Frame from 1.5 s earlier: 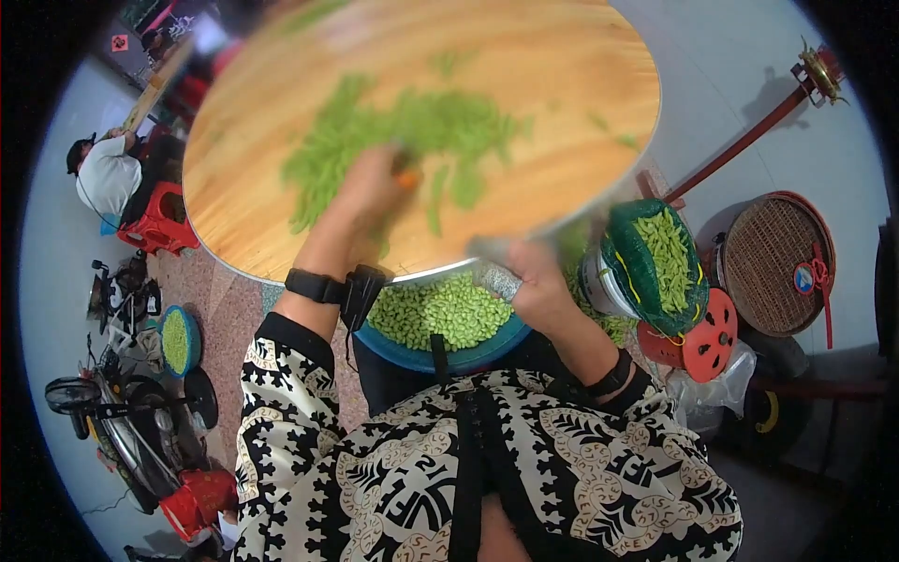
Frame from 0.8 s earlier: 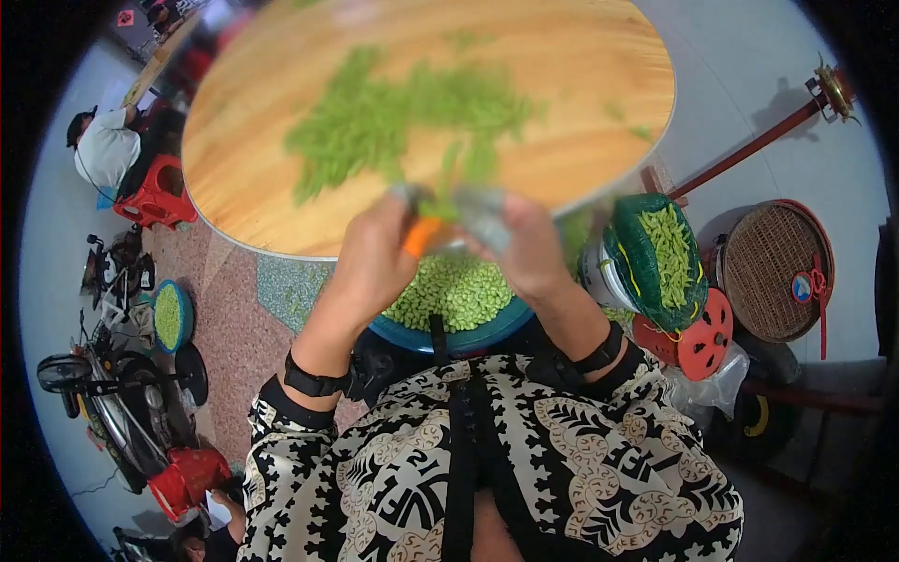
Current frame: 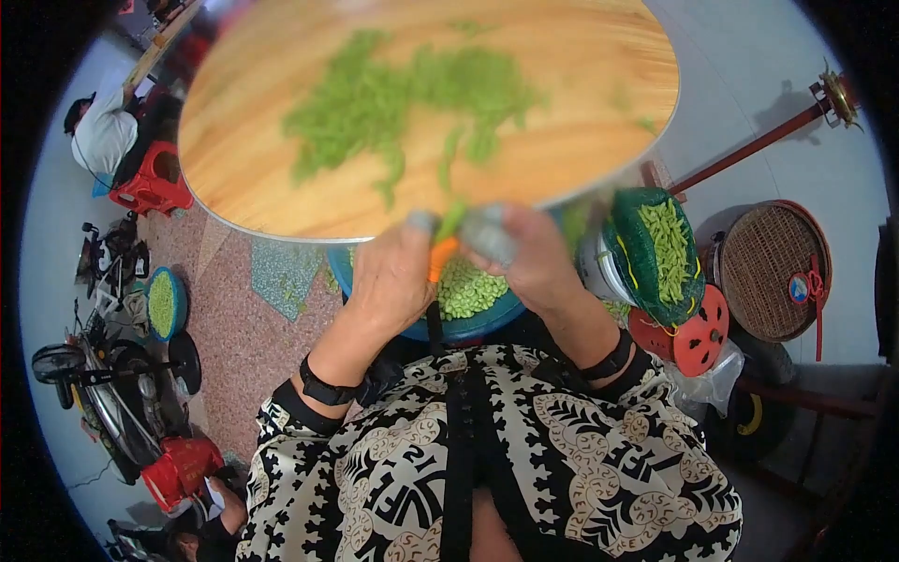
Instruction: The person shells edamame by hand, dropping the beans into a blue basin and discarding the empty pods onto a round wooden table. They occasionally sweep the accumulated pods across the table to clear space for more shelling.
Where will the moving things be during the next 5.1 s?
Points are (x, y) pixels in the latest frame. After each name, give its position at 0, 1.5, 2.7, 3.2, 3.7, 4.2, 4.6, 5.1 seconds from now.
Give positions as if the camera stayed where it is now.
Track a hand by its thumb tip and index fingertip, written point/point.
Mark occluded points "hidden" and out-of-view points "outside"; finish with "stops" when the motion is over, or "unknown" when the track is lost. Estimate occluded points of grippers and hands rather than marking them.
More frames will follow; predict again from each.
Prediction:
small handful of edamame pods: (451, 222) (434, 257) (424, 245) hidden hidden hidden hidden hidden
small handful of edamame pods: hidden hidden hidden hidden (452, 163) (448, 218) (446, 234) (441, 238)
left hand: (437, 249)/(427, 226) (430, 228)/(442, 235) (433, 258)/(436, 237) (437, 158)/(451, 139) (446, 162)/(447, 150) (440, 239)/(432, 227) (426, 265)/(416, 251) (422, 270)/(412, 260)
right hand: (471, 240)/(457, 233) (445, 262)/(444, 258) (452, 265)/(445, 245) (620, 252)/(622, 240) (547, 227)/(536, 223) (465, 242)/(461, 241) (460, 252)/(457, 255) (450, 249)/(450, 253)

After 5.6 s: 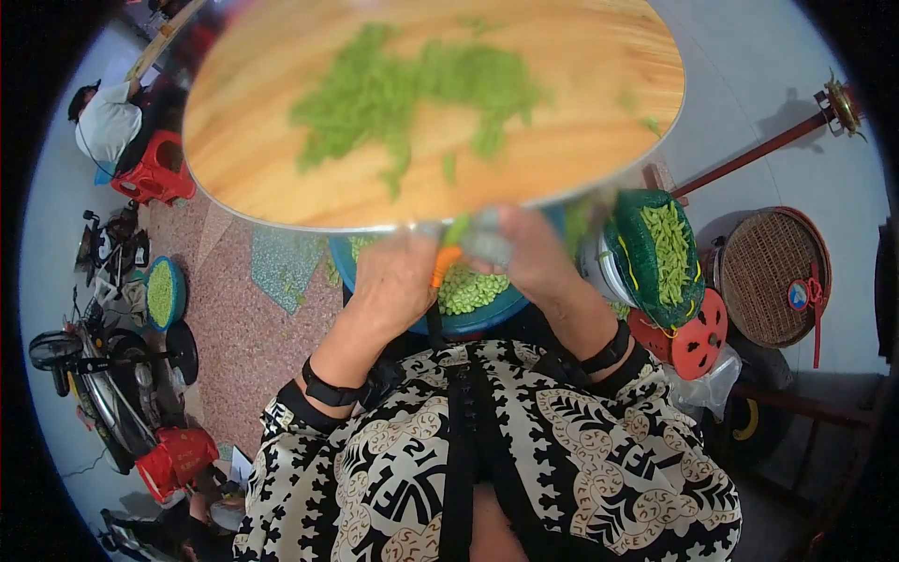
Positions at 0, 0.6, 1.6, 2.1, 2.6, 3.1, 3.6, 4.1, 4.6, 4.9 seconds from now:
small handful of edamame pods: (455, 230) (451, 230) (451, 245) (459, 222) (467, 232) (463, 244) (459, 249) (448, 252) (455, 231) (470, 240)
left hand: (438, 248)/(432, 237) (454, 227)/(448, 223) (447, 221)/(456, 224) (450, 234)/(452, 237) (456, 247)/(457, 244) (452, 240)/(456, 252) (458, 266)/(447, 254) (435, 230)/(438, 236) (451, 239)/(456, 240) (467, 249)/(471, 237)
right hand: (465, 240)/(462, 245) (460, 252)/(458, 242) (473, 255)/(481, 244) (479, 235)/(476, 227) (474, 242)/(469, 240) (467, 246)/(461, 240) (460, 255)/(456, 238) (462, 268)/(468, 257) (593, 253)/(597, 229) (489, 257)/(479, 241)

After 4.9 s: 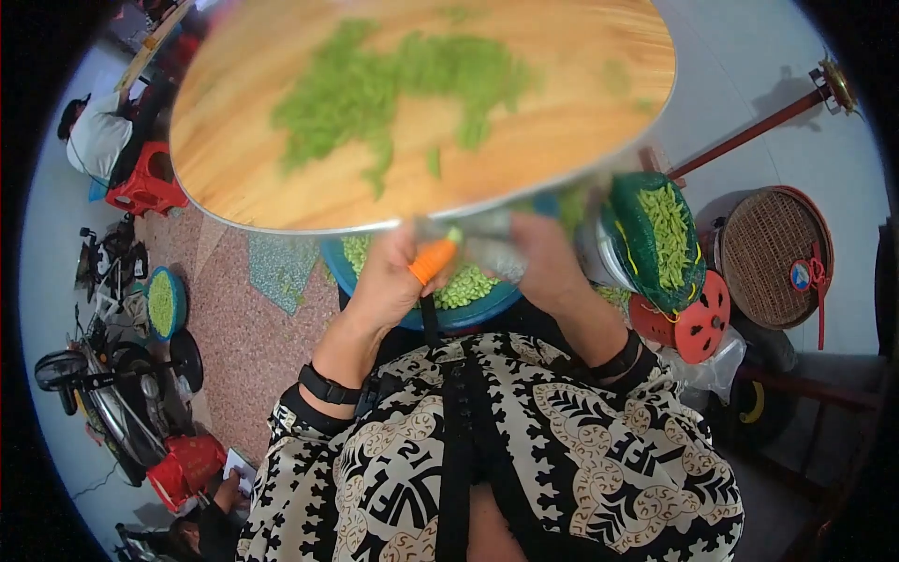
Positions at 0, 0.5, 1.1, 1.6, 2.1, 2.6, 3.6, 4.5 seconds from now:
small handful of edamame pods: (454, 235) (445, 237) (436, 253) (423, 255) (421, 246) (406, 242) (425, 256) hidden
left hand: (450, 244)/(454, 232) (445, 245)/(446, 243) (430, 255)/(429, 251) (418, 251)/(419, 256) (410, 245)/(409, 238) (394, 244)/(394, 237) (421, 250)/(413, 228) (442, 77)/(435, 67)
right hand: (474, 252)/(463, 236) (461, 253)/(458, 236) (450, 263)/(442, 246) (441, 269)/(428, 251) (422, 265)/(418, 246) (420, 263)/(419, 240) (454, 265)/(450, 253) (624, 256)/(628, 246)

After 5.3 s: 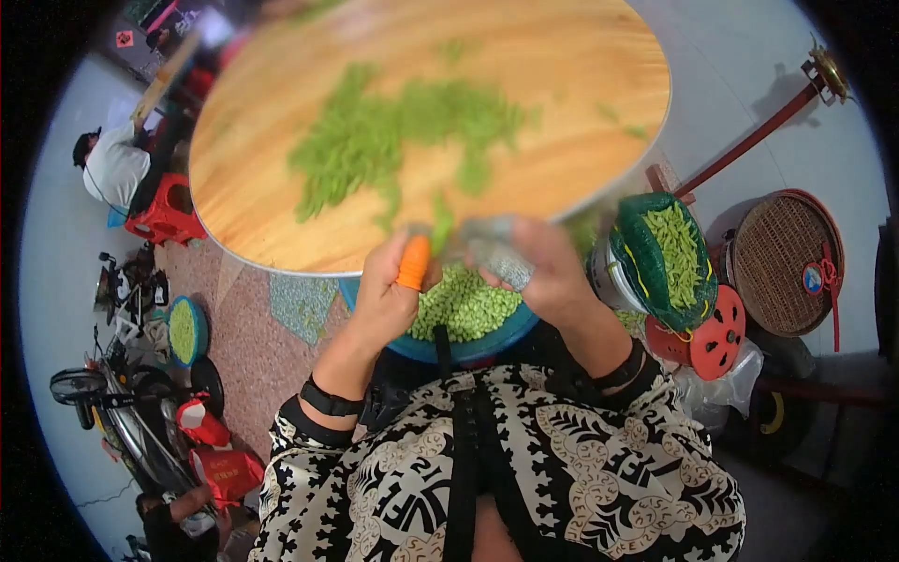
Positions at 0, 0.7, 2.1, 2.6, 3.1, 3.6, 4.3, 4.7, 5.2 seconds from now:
small handful of edamame pods: (441, 228) (441, 275) (444, 270) (444, 262) (436, 258) (440, 283) (448, 297) hidden hidden
left hand: (424, 244)/(432, 253) (420, 290)/(424, 293) (439, 285)/(439, 285) (431, 274)/(436, 283) (423, 268)/(433, 285) (436, 292)/(441, 294) (441, 304)/(441, 297) (454, 220)/(460, 201) (472, 130)/(468, 120)
right hand: (479, 256)/(465, 241) (455, 282)/(454, 283) (454, 276)/(454, 283) (455, 267)/(454, 273) (449, 271)/(441, 267) (447, 302)/(440, 297) (477, 303)/(477, 295) (628, 275)/(631, 269) (581, 258)/(580, 241)

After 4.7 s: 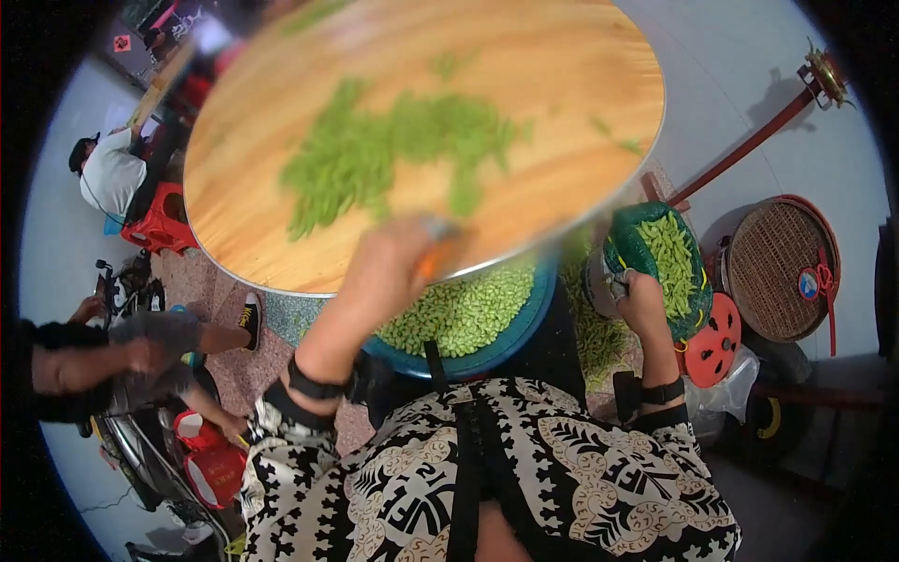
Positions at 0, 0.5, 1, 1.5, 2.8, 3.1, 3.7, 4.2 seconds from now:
small handful of edamame pods: hidden hidden (450, 265) (444, 282) (442, 303) (430, 300) (422, 298) hidden
left hand: (442, 248)/(447, 229) (460, 152)/(457, 141) (444, 284)/(437, 261) (433, 305)/(431, 283) (439, 316)/(442, 308) (431, 305)/(438, 305) (420, 300)/(421, 293) (436, 328)/(434, 313)
right hand: (620, 292)/(623, 285) (570, 281)/(570, 264) (470, 287)/(462, 288) (453, 303)/(449, 303) (449, 327)/(443, 325) (445, 327)/(438, 324) (448, 318)/(447, 309) (626, 266)/(626, 255)

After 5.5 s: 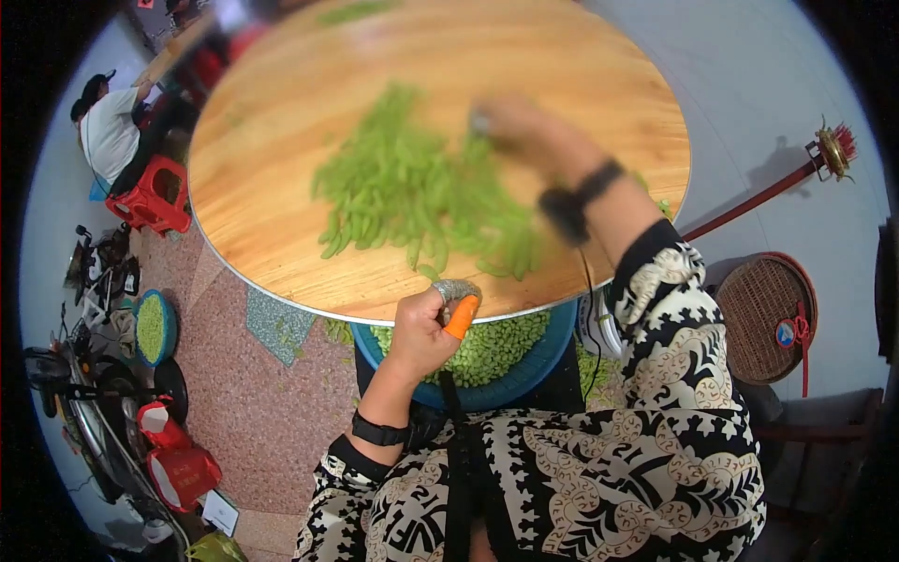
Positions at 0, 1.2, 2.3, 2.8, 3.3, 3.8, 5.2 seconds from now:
left hand: (473, 305)/(470, 294) (488, 353)/(495, 360) (490, 363)/(477, 369) (494, 358)/(478, 366) (496, 354)/(479, 359) (478, 326)/(485, 345) (500, 366)/(494, 348)
right hand: (479, 128)/(475, 121) (538, 354)/(522, 348) (512, 361)/(510, 361) (523, 364)/(522, 367) (517, 347)/(515, 349) (506, 350)/(503, 348) (631, 322)/(631, 308)

